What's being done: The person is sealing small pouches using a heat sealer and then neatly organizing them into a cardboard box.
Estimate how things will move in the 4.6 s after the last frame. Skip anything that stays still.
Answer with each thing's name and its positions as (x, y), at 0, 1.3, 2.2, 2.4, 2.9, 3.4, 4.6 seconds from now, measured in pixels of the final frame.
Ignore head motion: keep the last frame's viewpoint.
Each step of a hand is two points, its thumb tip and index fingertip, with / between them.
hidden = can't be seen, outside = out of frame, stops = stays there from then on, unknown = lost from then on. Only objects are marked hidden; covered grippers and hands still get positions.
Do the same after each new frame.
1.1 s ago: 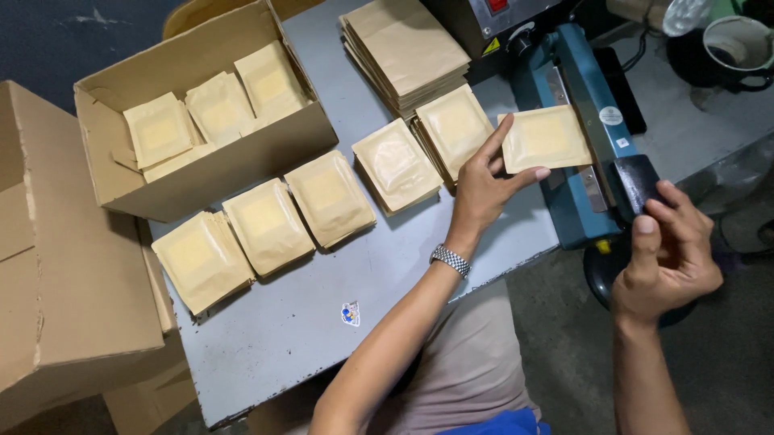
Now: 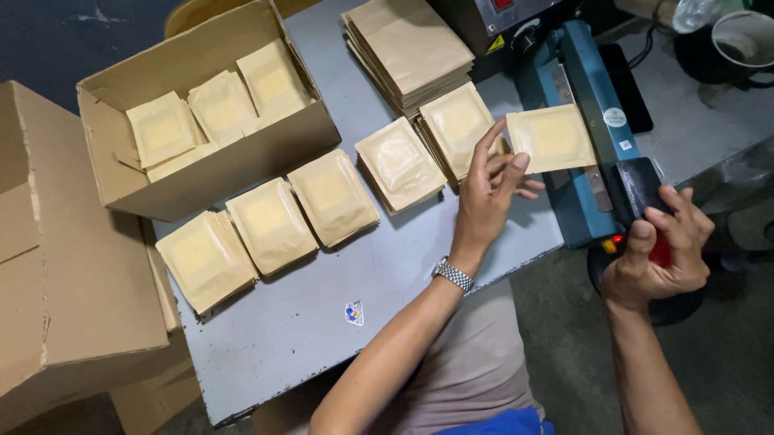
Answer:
small tan paper pouch: (550, 139) (546, 141) (546, 149) (544, 162) (394, 155) (270, 157) (245, 214)
teal heat sealer lever with black handle: (617, 127) (610, 130) (613, 144) (618, 147) (557, 182) (557, 182) hidden
left hand: (524, 158)/(502, 118) (509, 155)/(496, 122) (530, 180)/(528, 159) (523, 180)/(521, 172) (382, 208)/(375, 208) (267, 219)/(239, 223) (205, 204)/(219, 203)
right hand: (641, 223)/(648, 211) (641, 224)/(646, 212) (646, 226)/(653, 212) (663, 217)/(670, 203) (608, 216)/(607, 227) (291, 129)/(305, 126) (239, 198)/(248, 189)

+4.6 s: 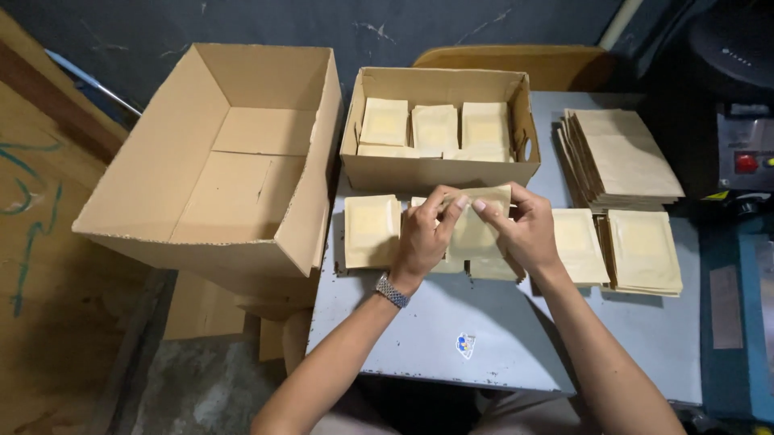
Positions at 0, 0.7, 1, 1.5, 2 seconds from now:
right hand: (476, 206)/(485, 203) (494, 194)/(493, 197) (489, 195)/(489, 201) (474, 212)/(480, 214) (492, 196)/(493, 205)

